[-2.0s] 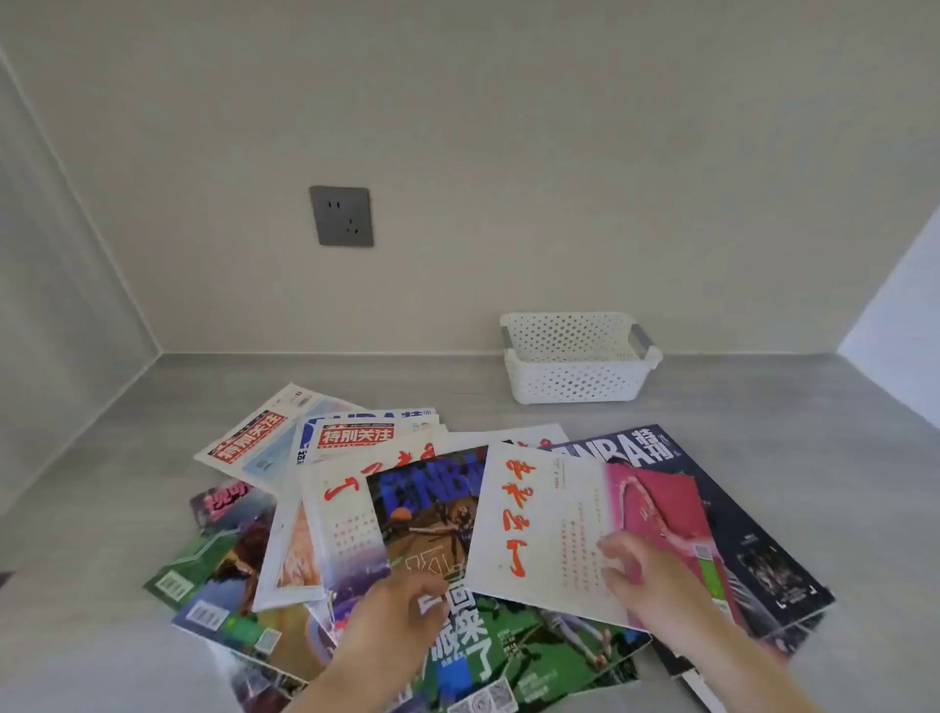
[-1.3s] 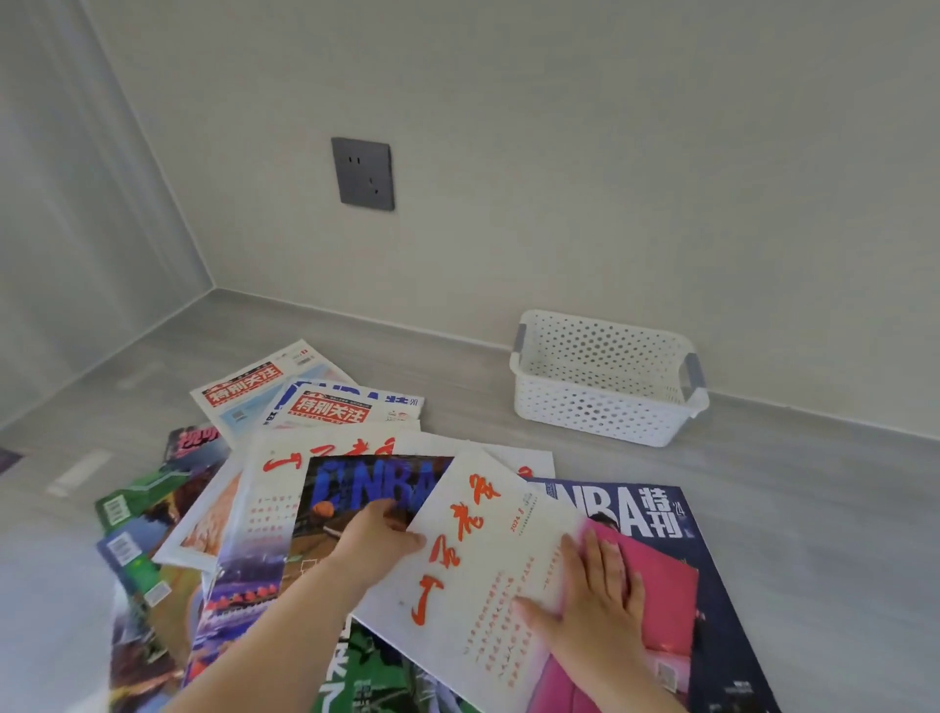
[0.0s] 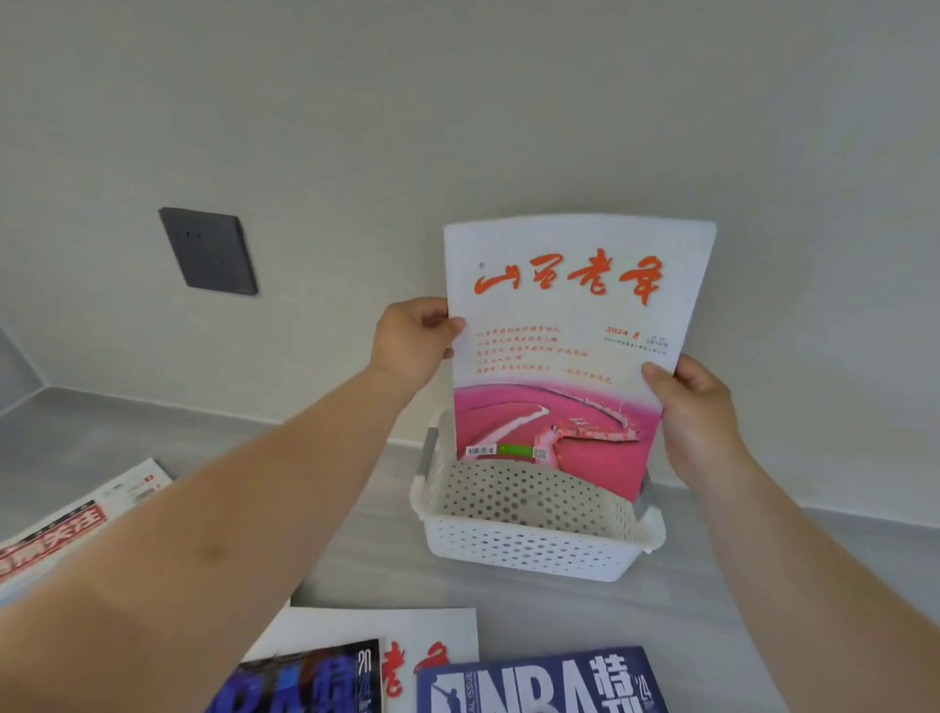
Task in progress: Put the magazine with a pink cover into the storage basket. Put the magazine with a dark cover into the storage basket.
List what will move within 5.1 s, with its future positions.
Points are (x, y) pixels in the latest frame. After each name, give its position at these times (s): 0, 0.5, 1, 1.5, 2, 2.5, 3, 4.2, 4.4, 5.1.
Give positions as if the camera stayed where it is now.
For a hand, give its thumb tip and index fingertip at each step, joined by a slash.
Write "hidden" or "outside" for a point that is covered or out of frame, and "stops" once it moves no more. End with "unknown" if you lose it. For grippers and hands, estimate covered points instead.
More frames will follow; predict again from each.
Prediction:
white and pink magazine: (561, 360) (550, 383) (548, 384) (548, 384) (548, 384) (548, 384) (548, 384) hidden hidden hidden
dark NBA magazine with green court cover: (308, 687) (308, 687) (308, 687) outside outside outside (489, 308) (543, 379) (543, 378) (485, 465)
left hand: (456, 316)/(464, 303) (459, 344)/(457, 334) (452, 373)/(427, 355) outside outside outside (369, 304)/(358, 269) (454, 371)/(457, 376) (453, 368)/(454, 380) outside
right hand: (639, 367)/(634, 355) (623, 386)/(619, 375) (634, 398)/(665, 378) outside/(381, 698) outside outside/(389, 655) (626, 311)/(629, 304) (596, 410)/(602, 383) (595, 417)/(606, 382) (424, 648)/(458, 563)

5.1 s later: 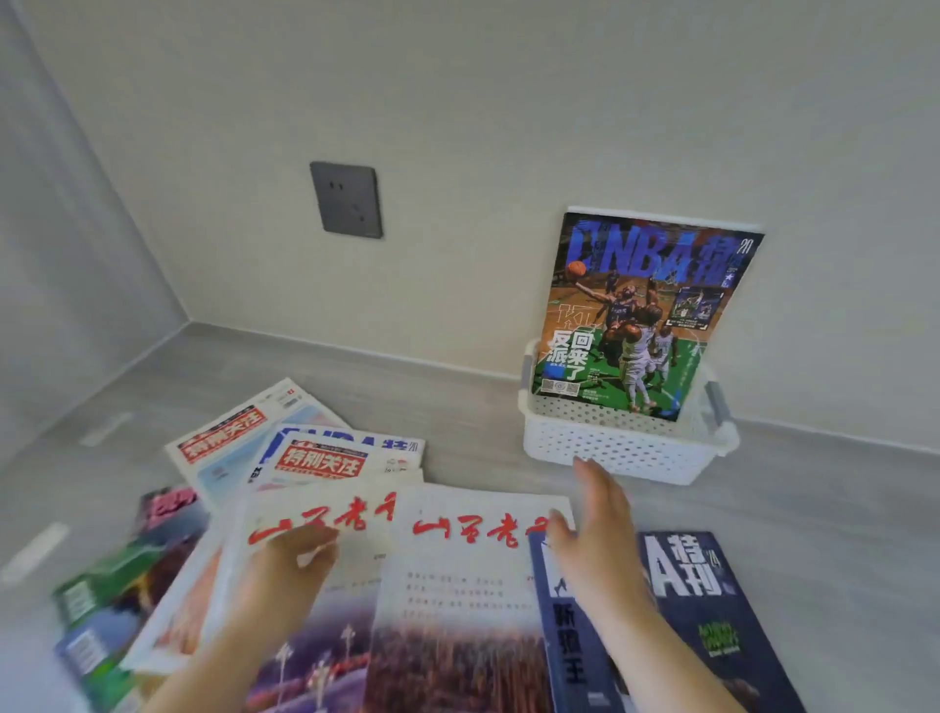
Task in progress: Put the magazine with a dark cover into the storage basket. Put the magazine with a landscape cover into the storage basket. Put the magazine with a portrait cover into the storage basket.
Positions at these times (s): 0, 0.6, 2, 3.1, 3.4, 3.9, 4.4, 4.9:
white magazine with forest landscape cover: (464, 612) (490, 616) (620, 262) (626, 325) (624, 322) (632, 322) stops
navy NBA magazine with player portrait: (668, 625) (668, 625) (668, 625) (668, 625) (668, 625) (668, 625) (668, 625) (654, 693)
left hand: (324, 544)/(333, 538) (396, 619)/(392, 596) (523, 253)/(524, 231) (549, 302)/(544, 291) (542, 298)/(544, 307) (517, 448)/(519, 427) (552, 635)/(519, 565) (591, 583)/(585, 581)
right hand: (548, 500)/(571, 444) (478, 652)/(486, 586) (711, 282)/(713, 260) (689, 363)/(693, 328) (664, 358)/(680, 331) (684, 466)/(717, 413) (697, 711)/(715, 653) (698, 709)/(726, 652)

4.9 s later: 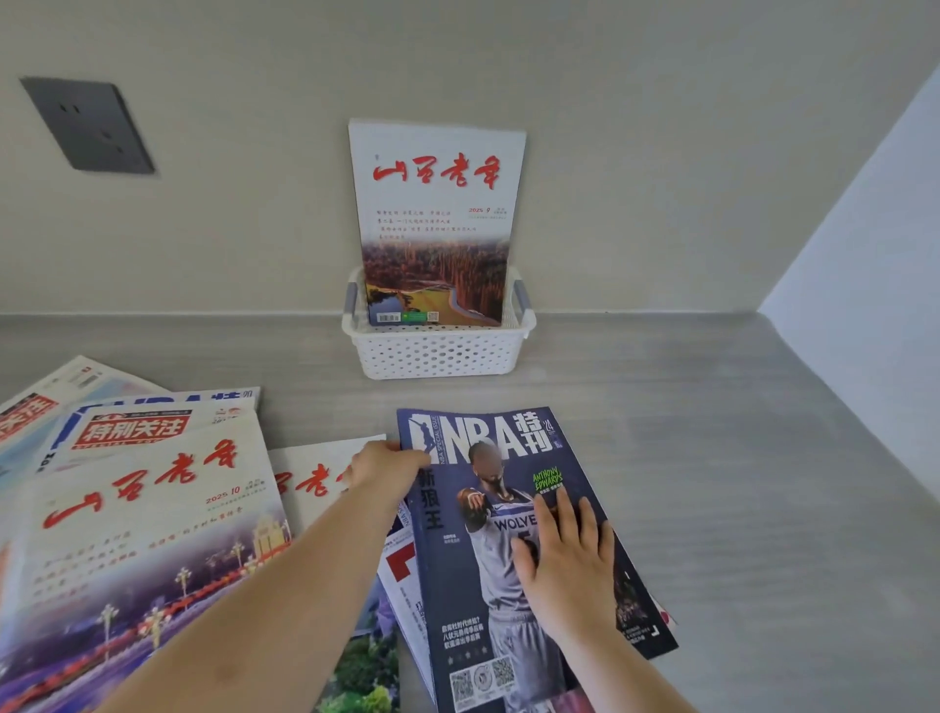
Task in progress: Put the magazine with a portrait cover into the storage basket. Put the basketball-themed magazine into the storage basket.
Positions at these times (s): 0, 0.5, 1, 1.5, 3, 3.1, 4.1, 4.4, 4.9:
navy NBA magazine with player portrait: (514, 547) (511, 485) (470, 243) (436, 217) (426, 216) stops
white NBA magazine with large number 3: (407, 581) (407, 581) (407, 581) (407, 581) (407, 581) (407, 581) (498, 498) (473, 383) (446, 195)
left hand: (423, 460)/(420, 463) (449, 380)/(452, 352) (364, 150)/(373, 127) (352, 168)/(355, 150) (345, 411)/(356, 394) (358, 479)/(356, 445) (411, 404)/(423, 396) (383, 280)/(392, 266) (342, 79)/(346, 52)
right hand: (513, 527)/(536, 483) (585, 491)/(609, 467) (559, 286)/(553, 275) (506, 255)/(503, 253) (498, 406)/(521, 348) (497, 473)/(522, 416) (568, 514)/(594, 487) (559, 438)/(567, 443) (530, 243)/(535, 245)

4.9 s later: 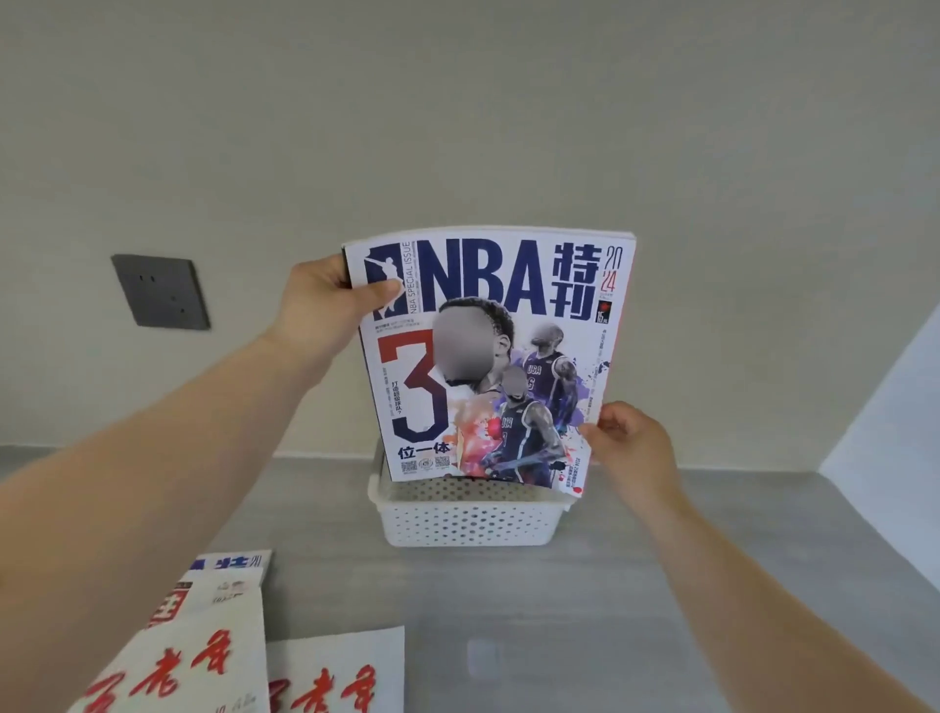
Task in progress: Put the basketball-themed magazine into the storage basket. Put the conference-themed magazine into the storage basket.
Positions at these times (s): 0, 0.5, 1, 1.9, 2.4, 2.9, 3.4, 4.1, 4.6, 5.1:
white NBA magazine with large number 3: (486, 368) (466, 396) (477, 399) stops
white magazine with red flags and street lamps: (184, 669) (184, 669) (184, 669) (184, 669) (184, 669) outside outside (370, 426) (482, 360) (459, 375)
left hand: (397, 284)/(404, 266) (403, 342)/(405, 326) (395, 369)/(373, 344) (380, 406)/(369, 389) (99, 703)/(109, 669) outside (16, 689)/(36, 662) (255, 363)/(270, 339) (392, 333)/(393, 321) (378, 355)/(379, 340)
right hand: (575, 424)/(582, 432) (537, 432)/(537, 438) (538, 429)/(548, 397) (532, 425)/(561, 387) (376, 665)/(410, 591) outside outside (486, 490)/(479, 495) (554, 391)/(548, 393) (529, 404)/(521, 400)

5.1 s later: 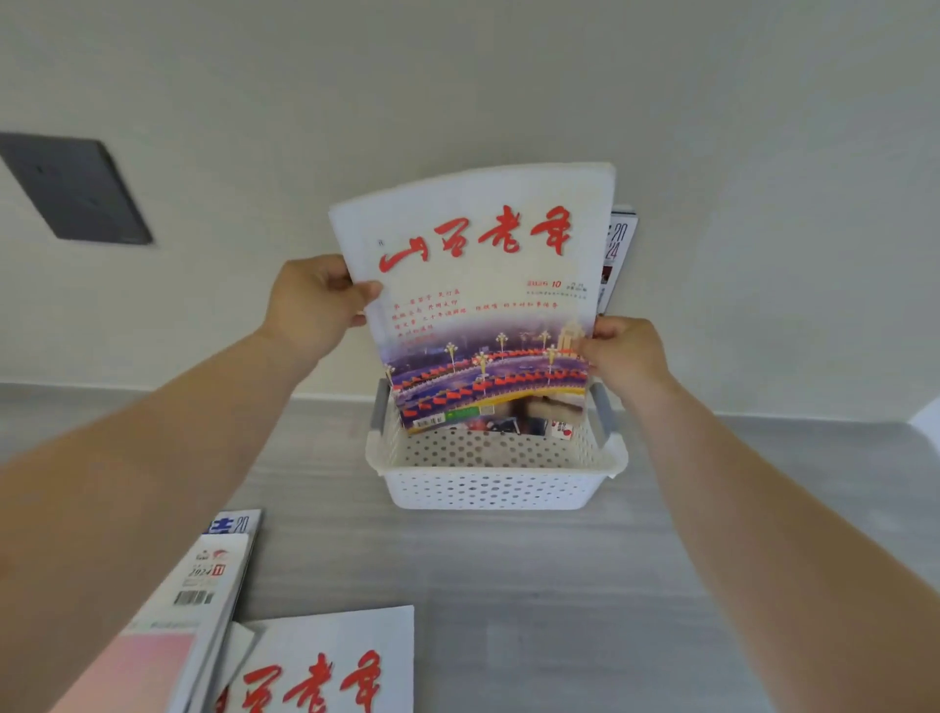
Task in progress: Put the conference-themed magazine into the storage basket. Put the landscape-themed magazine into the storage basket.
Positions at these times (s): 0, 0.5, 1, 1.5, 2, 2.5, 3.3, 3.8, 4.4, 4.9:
white magazine with red flags and street lamps: (482, 309) (498, 325) (498, 323) (503, 329) stops
small magazine with orange field cover: (147, 654) (147, 654) (147, 654) (147, 654) (147, 654) (139, 687) (147, 697) (115, 696) (194, 567) (448, 337)
left hand: (371, 280)/(373, 259) (399, 275)/(392, 267) (408, 279)/(406, 282) (369, 326)/(347, 309) outside outside (7, 654)/(3, 630) outside/(10, 608) outside (282, 309)/(294, 288)
right hand: (572, 346)/(564, 342) (582, 375)/(583, 377) (555, 337)/(577, 300) (579, 357)/(607, 310) outside/(294, 625) outside outside outside (253, 695)/(314, 585) (557, 385)/(546, 382)

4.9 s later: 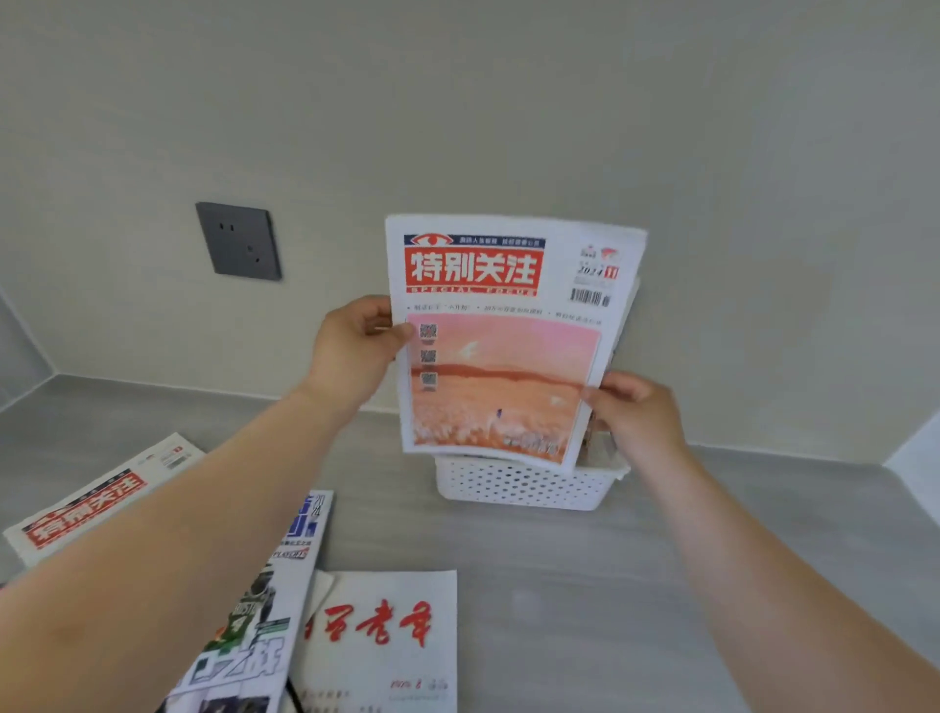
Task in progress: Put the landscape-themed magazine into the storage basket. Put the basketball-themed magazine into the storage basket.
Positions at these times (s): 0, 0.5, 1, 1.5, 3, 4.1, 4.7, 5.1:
small magazine with orange field cover: (504, 353) (522, 369) (524, 368) (525, 365) (511, 408) stops
white NBA magazine with several players: (257, 617) (257, 617) (257, 617) (257, 617) (282, 577) (521, 325) (527, 360) (513, 369)
left hand: (404, 325)/(415, 312) (453, 351)/(456, 342) (462, 349)/(448, 327) (468, 353)/(453, 333) (68, 591)/(79, 559) (426, 322)/(415, 291) (461, 349)/(454, 326) (451, 356)/(445, 335)
right hand: (579, 388)/(572, 382) (578, 393)/(573, 387) (586, 393)/(619, 366) (571, 399)/(598, 357) (247, 705)/(293, 624) (599, 360)/(595, 361) (603, 384)/(598, 383) (589, 388)/(585, 391)

